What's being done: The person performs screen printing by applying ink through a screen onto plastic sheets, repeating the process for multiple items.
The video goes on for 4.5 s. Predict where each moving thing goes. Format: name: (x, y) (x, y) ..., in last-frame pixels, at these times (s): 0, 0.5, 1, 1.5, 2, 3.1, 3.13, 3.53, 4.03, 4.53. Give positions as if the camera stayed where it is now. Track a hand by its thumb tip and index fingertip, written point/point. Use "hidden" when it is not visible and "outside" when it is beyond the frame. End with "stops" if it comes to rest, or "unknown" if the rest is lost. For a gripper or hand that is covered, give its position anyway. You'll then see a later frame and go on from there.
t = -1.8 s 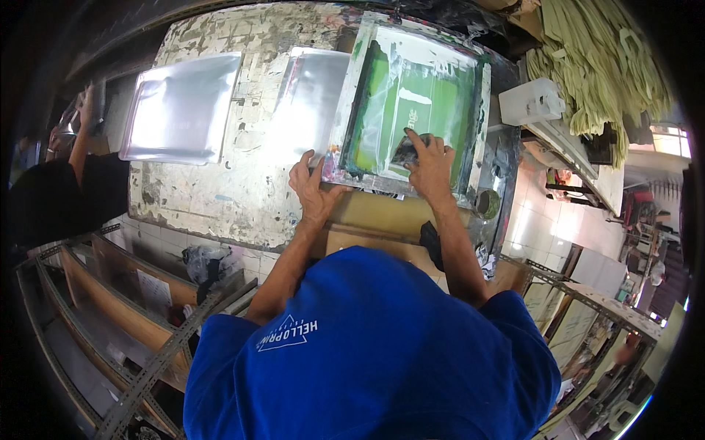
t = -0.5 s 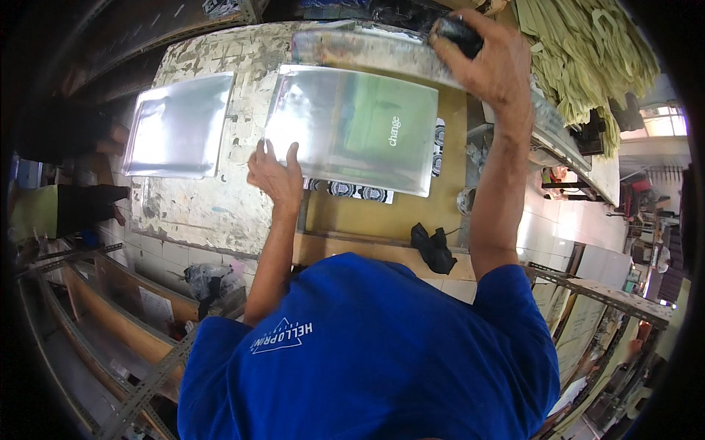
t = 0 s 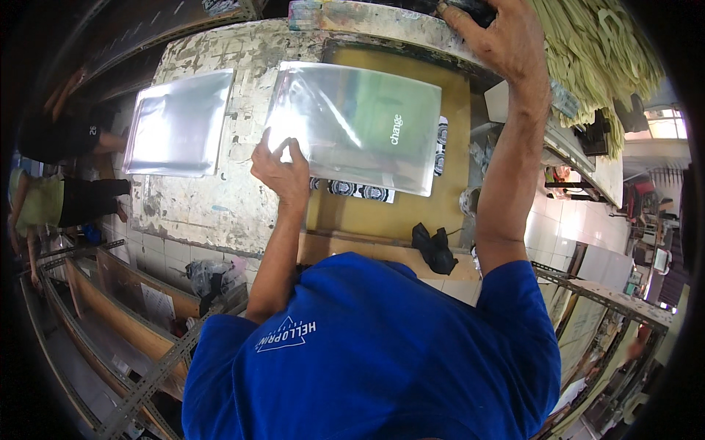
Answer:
screen printing frame with green mesh: (430, 33) (429, 29) (433, 40) (394, 89) (396, 116) (394, 111) (398, 111) (420, 55) (424, 27) (421, 26)
small dark squeegee: (468, 10) (474, 11) (458, 53) (442, 91) (395, 163) (410, 147) (413, 150) (466, 33) (480, 15) (486, 13)
clear plastic sheet: (352, 125) (267, 127) (200, 168) (180, 130) (180, 130) hidden hidden hidden hidden hidden
left hand: (292, 141)/(288, 138) (183, 165)/(181, 162) (143, 207)/(141, 210) (323, 132)/(285, 96) (348, 194)/(314, 162) (346, 187)/(310, 157) (346, 182)/(309, 152) (299, 138)/(276, 127) (293, 166)/(283, 165) (281, 134)/(277, 132)
right hand: (451, 5)/outside (451, 5)/outside (450, 11)/outside (423, 98)/(437, 70) (397, 170)/(392, 140) (408, 156)/(409, 139) (408, 156)/(411, 138) (442, 45)/(461, 29) (442, 4)/outside outside

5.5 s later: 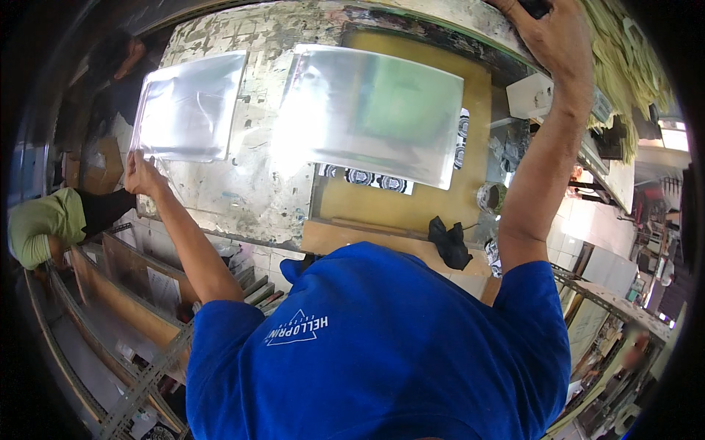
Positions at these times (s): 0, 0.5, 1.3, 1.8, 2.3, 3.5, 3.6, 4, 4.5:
screen printing frame with green mesh: (457, 15) (459, 15) (444, 49) (422, 103) (419, 104) (452, 49) (455, 39) (455, 31) (454, 30)
small dark squeegee: (534, 7) (532, 5) (510, 36) (424, 143) (420, 121) (502, 41) (506, 25) (508, 16) (510, 17)
clear plastic sheet: (204, 123) (184, 115) (189, 107) stops
left hand: (137, 152)/(134, 151) (128, 170)/(129, 172) (232, 106)/(209, 91) (361, 178)/(331, 140) (360, 184)/(331, 154) (312, 132)/(296, 124) (307, 148)/(295, 143) (303, 149)/(297, 149) (308, 133)/(304, 132)
right hand: outside outside (482, 38)/(504, 19) (429, 142)/(428, 123) (422, 134)/(420, 101) (477, 45)/(497, 25) (482, 28)/(501, 13) (482, 16)/(501, 2) (481, 15)/(499, 3)

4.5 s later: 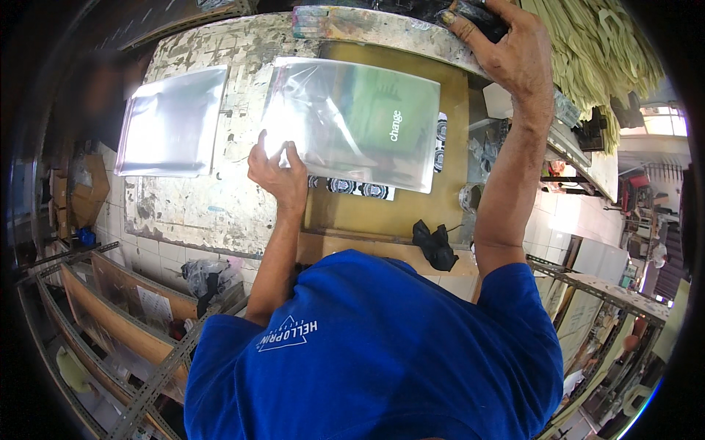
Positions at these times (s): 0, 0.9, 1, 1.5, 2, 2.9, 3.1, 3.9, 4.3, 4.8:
screen printing frame with green mesh: (425, 35) (416, 31) (417, 32) (407, 81) (394, 106) (394, 109) (395, 106) (418, 31) (421, 25) (423, 25)
small dark squeegee: (479, 19) (484, 20) (485, 20) (455, 89) (400, 167) (403, 91) (403, 122) (479, 14) stops
clear plastic sheet: (351, 122) (183, 145) (177, 146) (170, 127) (170, 127) (170, 127) (170, 127) hidden hidden hidden
clear plastic sheet: hidden (341, 122) (341, 122) (341, 122) (341, 122) (341, 122) (341, 122) (351, 120) (351, 121) (272, 117)
left hand: (289, 145)/(285, 144) (133, 180)/(134, 184) (130, 185)/(129, 189) (265, 131)/(233, 100) (344, 190)/(315, 158) (342, 191)/(314, 162) (342, 191)/(314, 163) (295, 164)/(281, 158) (290, 140)/(287, 138) (192, 130)/(190, 128)
right hand: (451, 19)/(469, 6) (460, 22)/(474, 1) (461, 21)/(473, 1) (434, 93)/(453, 71) (411, 176)/(404, 157) (411, 99)/(404, 86) (411, 129)/(403, 117) (452, 12)/(474, 7) stops

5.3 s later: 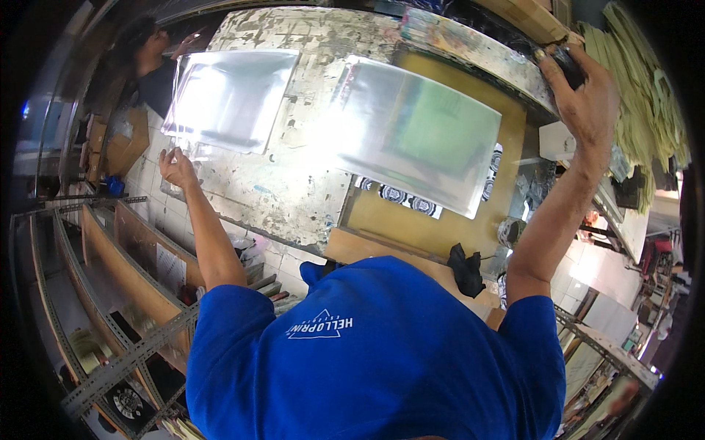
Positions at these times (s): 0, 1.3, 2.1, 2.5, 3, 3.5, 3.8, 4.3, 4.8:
screen printing frame with green mesh: (496, 60) (457, 128) (456, 131) (462, 129) (512, 73) (526, 61) (531, 67) (530, 67) (516, 69)
small dark squeegee: (565, 65) (449, 181) (471, 101) (467, 163) (554, 65) (560, 50) (557, 50) hidden hidden
clear plastic sheet: (222, 112) (234, 99) (234, 99) (234, 99) (234, 99) hidden hidden hidden hidden
clear plastic sheet: (414, 132) (414, 132) (414, 132) (414, 132) (414, 132) (417, 135) (422, 137) (456, 151) (315, 133)
left hand: (177, 148)/(175, 151) (391, 199)/(371, 164) (391, 200)/(369, 166) (391, 191)/(367, 158) (358, 143)/(341, 127) (345, 164)/(325, 152) (339, 162)/(329, 155) (341, 121)/(341, 118) (214, 132)/(214, 131)
right hand: (539, 57)/(557, 46) (448, 186)/(449, 162) (472, 110)/(470, 87) (467, 171)/(465, 149) (531, 65)/(547, 41) (540, 43)/(549, 14) (539, 43)/(549, 13) (537, 40)/(551, 28) (528, 27)/(535, 28)

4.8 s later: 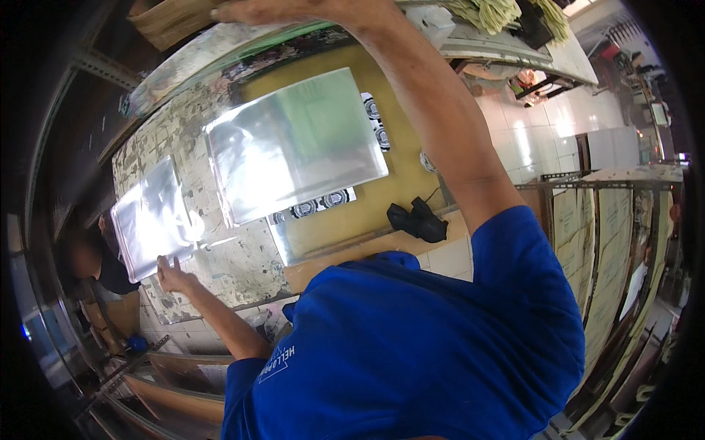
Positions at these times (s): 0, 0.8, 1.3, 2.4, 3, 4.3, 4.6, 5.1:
screen printing frame with green mesh: (264, 44) (281, 23) (259, 27) (258, 25) (254, 29) hidden hidden hidden
clear plastic sheet: (215, 209) (175, 177) (175, 177) (175, 177) (175, 177) (175, 177) hidden hidden
clear plastic sheet: (297, 145) (297, 145) (302, 144) (301, 144) (300, 144) (300, 145) (299, 147) (262, 159)
left hand: (160, 257)/(161, 255) (228, 163)/(220, 152) (274, 103)/(268, 90) (271, 100)/(270, 93) (271, 100)/(270, 93) (275, 100)/(273, 90) (278, 102)/(275, 89) (229, 126)/(199, 111)
right hand: (228, 12)/outside outside outside outside outside unknown

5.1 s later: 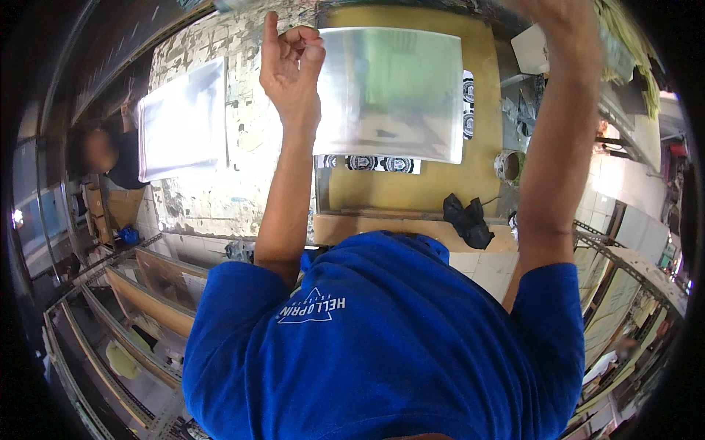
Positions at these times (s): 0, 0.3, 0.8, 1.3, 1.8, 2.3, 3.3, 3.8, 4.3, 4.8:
screen printing frame with green mesh: hidden (413, 63) (417, 78) (414, 72) (417, 72) outside outside (423, 30) (418, 73) (415, 72)
small dark squeegee: hidden (440, 90) (418, 126) (428, 39) (436, 115) hidden hidden (469, 21) (418, 128) (428, 49)
clear plastic sheet: (374, 93) (374, 93) (374, 93) (374, 93) (374, 93) (369, 90) (219, 111) (174, 128) hidden hidden
left hand: (326, 43)/(290, 13) (355, 136)/(326, 105) (367, 169)/(329, 136) (368, 170)/(331, 137) (361, 156)/(317, 126) (301, 142)/(285, 137) (178, 151)/(175, 148) (280, 101)/(243, 74) (365, 167)/(329, 133) (366, 170)/(332, 137)
right hand: outside (433, 92)/(436, 61) (424, 140)/(409, 102) (430, 46)/(420, 20) (430, 123)/(425, 94) outside outside (435, 28)/outside (420, 142)/(414, 103) (434, 61)/(423, 29)

